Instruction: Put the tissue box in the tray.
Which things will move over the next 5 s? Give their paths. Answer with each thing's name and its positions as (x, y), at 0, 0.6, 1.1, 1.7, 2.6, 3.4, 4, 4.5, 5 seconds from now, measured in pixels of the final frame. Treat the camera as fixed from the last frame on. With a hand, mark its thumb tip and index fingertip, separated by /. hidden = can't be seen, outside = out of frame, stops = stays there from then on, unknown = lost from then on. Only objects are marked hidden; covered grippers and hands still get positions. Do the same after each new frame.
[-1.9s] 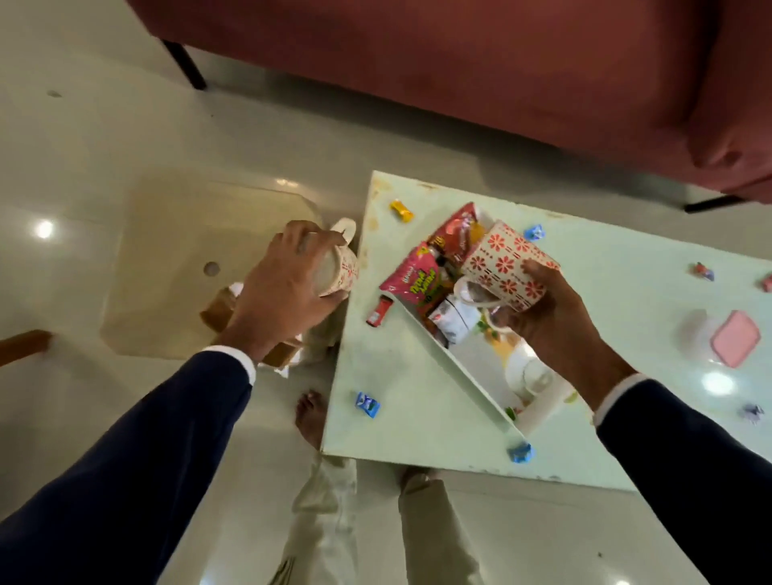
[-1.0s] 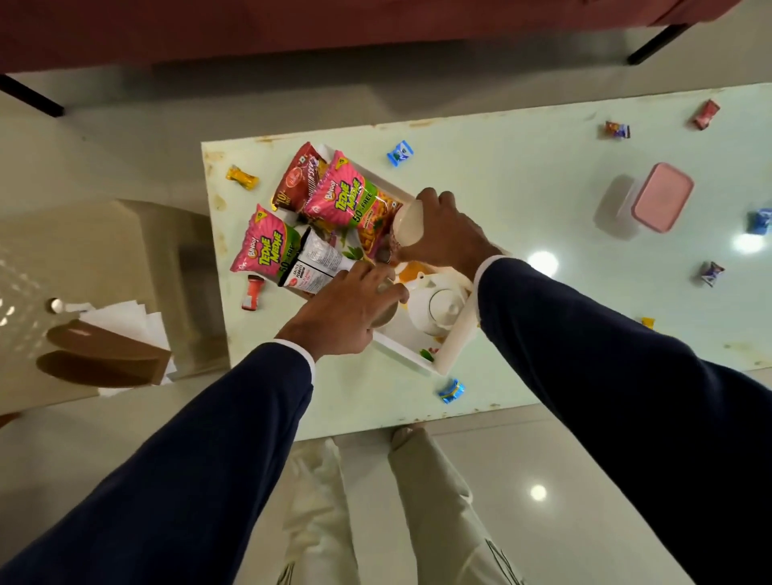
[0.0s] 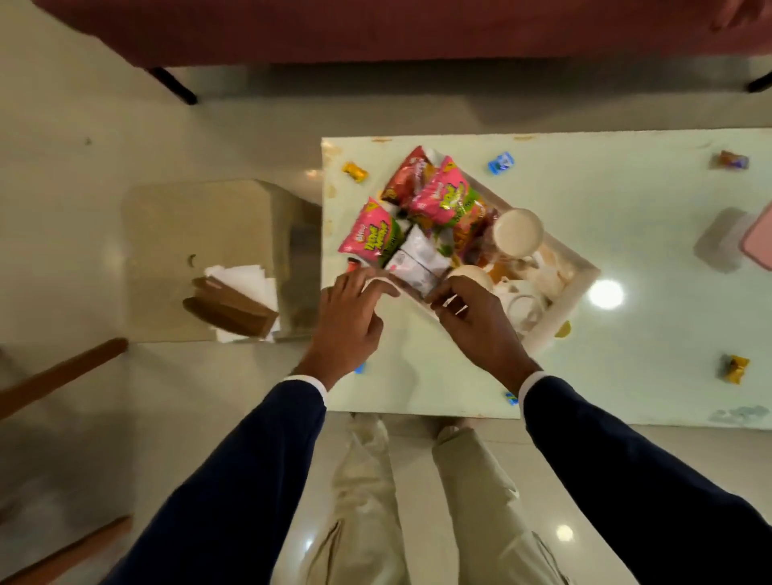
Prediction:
brown tissue holder: (232, 309) (224, 306) (231, 303) (122, 345) (161, 341) (312, 314) (417, 312) (479, 307) (509, 313)
white paper tissues: (245, 287) (245, 287) (245, 287) (242, 301) (242, 313) (340, 314) (433, 305) (485, 293) (511, 297)
left hand: (368, 322)/(392, 297) (212, 361)/(210, 342) (188, 324)/(196, 272) (100, 360)/(88, 367) (141, 356)/(123, 362) (307, 336)/(293, 300) (424, 332)/(407, 288) (478, 328)/(458, 281) (504, 330)/(486, 284)
right hand: (443, 312)/(431, 305) (216, 347)/(234, 298) (206, 341)/(220, 289) (248, 349)/(241, 300) (243, 319)/(245, 314) (349, 307)/(331, 303) (439, 314)/(424, 276) (512, 293)/(510, 267) (543, 353)/(548, 283)

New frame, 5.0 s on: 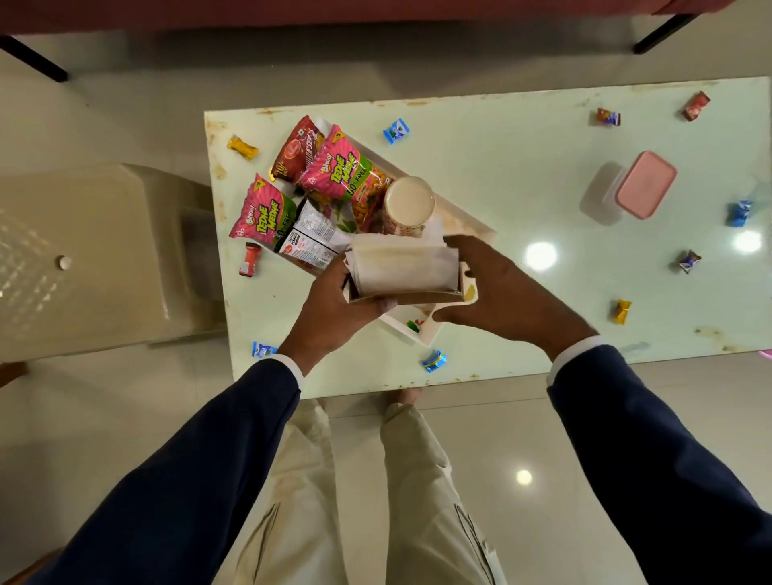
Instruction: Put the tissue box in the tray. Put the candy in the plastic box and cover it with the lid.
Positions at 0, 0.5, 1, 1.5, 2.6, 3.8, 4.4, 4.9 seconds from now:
white mug with red flowers: (368, 263) (368, 263) (368, 263) (368, 263) (431, 270) (429, 276) stops
white mug with red flowers: (408, 205) (408, 205) (408, 205) (408, 205) (438, 193) (429, 203) stops
white serving tray with snacks: (374, 229) (374, 229) (374, 229) (374, 229) (411, 233) (411, 245) stops
brown tissue holder: (404, 282) (435, 293) (437, 274) (437, 274) (485, 242) stops
white paper tissues: (404, 267) (434, 284) (436, 267) (436, 267) (494, 235) (487, 241) stops
left hand: (394, 300)/(377, 256) (432, 321)/(407, 293) (394, 296)/(397, 255) (269, 217)/(258, 182) (299, 238)/(289, 231) (389, 326)/(390, 290) (536, 332)/(555, 320) (603, 289)/(609, 277)
right hand: (433, 318)/(435, 248) (474, 289)/(458, 260) (484, 266)/(464, 231) (465, 297)/(484, 290) (524, 249)/(528, 228) (521, 345)/(518, 309) (642, 255)/(654, 219) (620, 209)/(660, 154)

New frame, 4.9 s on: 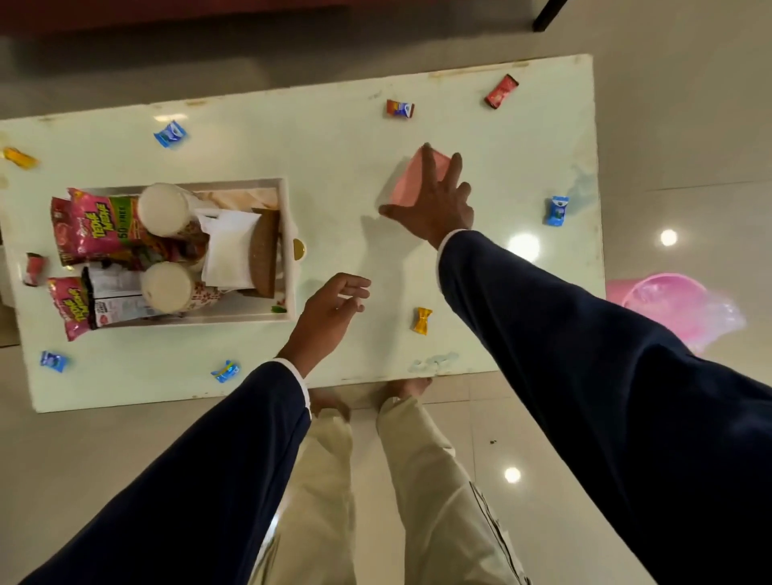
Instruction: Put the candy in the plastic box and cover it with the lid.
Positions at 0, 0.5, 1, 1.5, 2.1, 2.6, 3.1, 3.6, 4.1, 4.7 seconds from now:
small clear plastic box: (415, 185) (370, 272) (355, 318) (344, 296) (353, 290) (393, 266) (394, 240) stops
pink lid: (421, 177) (379, 266) (361, 314) (373, 250) (455, 222) stops
blue wrapped candy: (53, 361) (53, 361) (53, 361) (53, 361) (53, 361) (53, 361) (53, 361) (53, 361) (63, 362) (21, 346)
red wrapped candy: (34, 269) (34, 269) (34, 269) (34, 269) (34, 269) (34, 269) (34, 269) (34, 269) (34, 269) (49, 289)
left hand: (355, 301)/(368, 287) (332, 253)/(352, 255) (337, 274)/(369, 286) (318, 257)/(350, 260) (341, 263)/(352, 256) (353, 277)/(353, 260) (312, 333)/(326, 324) (176, 374)/(190, 361) (48, 383)/(47, 351) (7, 345)/(13, 350)
right hand: (384, 212)/(429, 149) (373, 317)/(386, 233) (357, 366)/(364, 274) (397, 267)/(379, 258) (444, 254)/(469, 259) (413, 283)/(409, 260) (417, 294)/(429, 270) (214, 347)/(197, 344) (3, 305)/outside (35, 291)/(30, 282)

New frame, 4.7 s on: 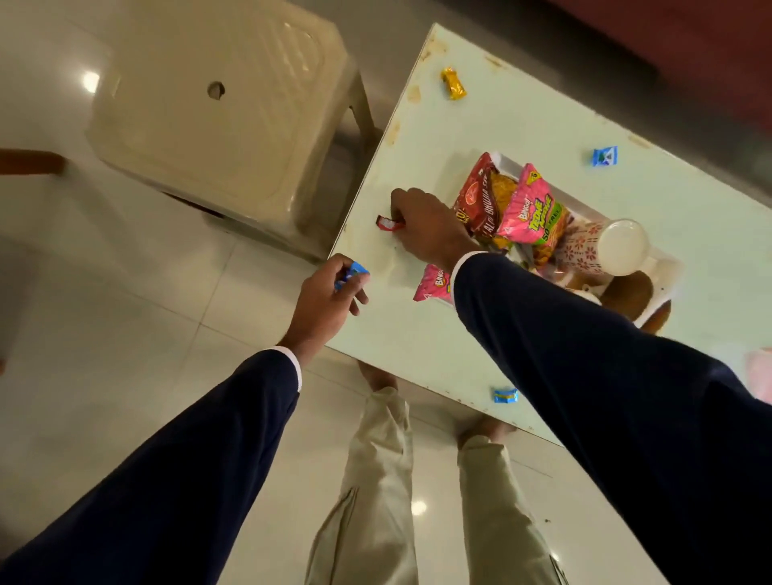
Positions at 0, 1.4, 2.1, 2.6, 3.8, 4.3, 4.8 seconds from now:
blue wrapped candy: (353, 273) (725, 366) (721, 357) (721, 357) (721, 357) (721, 357) hidden
red wrapped candy: (388, 223) (725, 371) stops
yellow wrapped candy: (454, 83) (454, 83) (454, 83) (454, 83) (754, 371) (761, 379) hidden
blue wrapped candy: (604, 156) (604, 156) (604, 156) (595, 158) outside outside hidden
left hand: (366, 273)/(362, 278) (760, 389)/(756, 374) (643, 211)/(668, 185) (424, 122)/(451, 78) outside/(744, 375) (759, 390)/(756, 387) (683, 423)/(692, 404)
right hand: (398, 226)/(400, 215) outside (708, 253)/(699, 242) (599, 172)/(597, 148) (770, 415)/outside outside (736, 461)/(735, 452)

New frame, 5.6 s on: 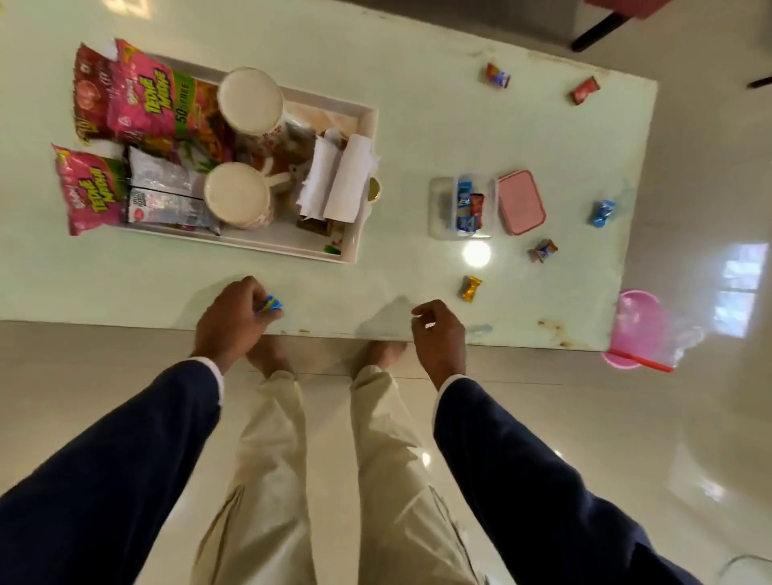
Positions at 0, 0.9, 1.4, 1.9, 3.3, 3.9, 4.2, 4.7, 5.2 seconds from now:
blue wrapped candy: (271, 305) (474, 201) hidden hidden hidden hidden hidden hidden hidden
yellow wrapped candy: (470, 288) (525, 239) hidden hidden hidden hidden hidden hidden hidden
orange and blue wrapped candy: (544, 250) (544, 250) (545, 248) (526, 254) hidden hidden hidden hidden hidden
blue wrapped candy: (602, 212) (602, 212) (602, 212) (602, 212) (602, 212) (588, 213) (589, 221) (589, 227) (508, 217)
red wrapped candy: (584, 89) (584, 89) (584, 89) (584, 89) (584, 89) (584, 89) (584, 89) (585, 142) (470, 213)
left hand: (279, 312)/(262, 306) (477, 211)/(470, 193) (459, 205)/(471, 202) (478, 147)/(487, 134) (456, 211)/(464, 204) (539, 170)/(552, 168) (592, 116)/(589, 84) (583, 141)/(581, 140) (463, 210)/(466, 204)
right hand: (419, 323)/(414, 315) (515, 234)/(525, 240) (540, 254)/(542, 247) (540, 253)/(537, 245) (527, 245)/(516, 237) (594, 217)/(593, 209) (593, 217)/(596, 219) (591, 222)/(592, 223) (513, 221)/(517, 209)

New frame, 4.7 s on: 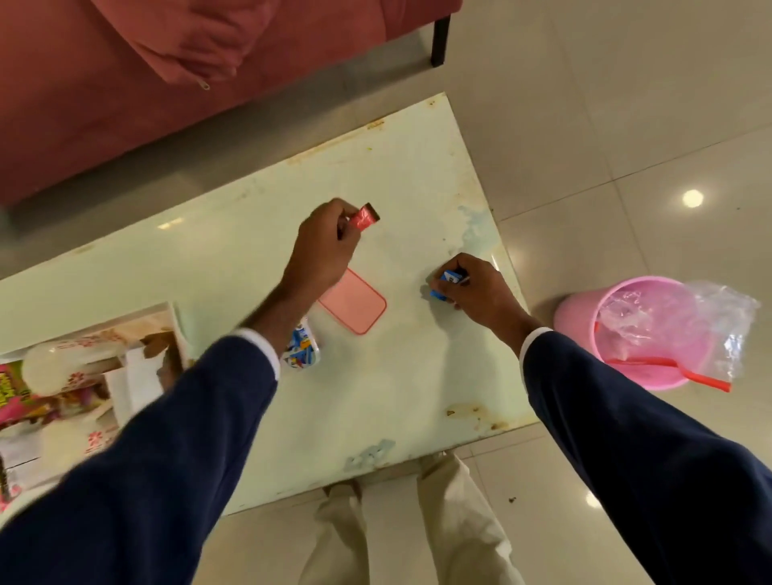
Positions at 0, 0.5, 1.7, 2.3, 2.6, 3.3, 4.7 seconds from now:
small clear plastic box: (300, 346) (300, 346) (300, 346) (300, 346) (300, 346) (290, 344) (253, 347)
pink lid: (353, 302) (353, 302) (343, 294) (332, 314) (294, 345) (289, 339) (251, 344)
blue wrapped candy: (449, 282) (296, 349) hidden hidden hidden hidden hidden
red wrapped candy: (363, 218) (252, 368) (259, 358) (259, 358) hidden hidden hidden
left hand: (349, 226)/(354, 222) (239, 372)/(237, 366) (274, 362)/(263, 359) (258, 338)/(244, 313) (270, 364)/(256, 335) (264, 351)/(251, 317) (232, 374)/(212, 342)
right hand: (436, 283)/(441, 281) (300, 354)/(298, 340) (347, 326)/(362, 281) (321, 328)/(332, 295) (299, 356)/(296, 350) (310, 332)/(314, 344) (268, 333)/(268, 316)

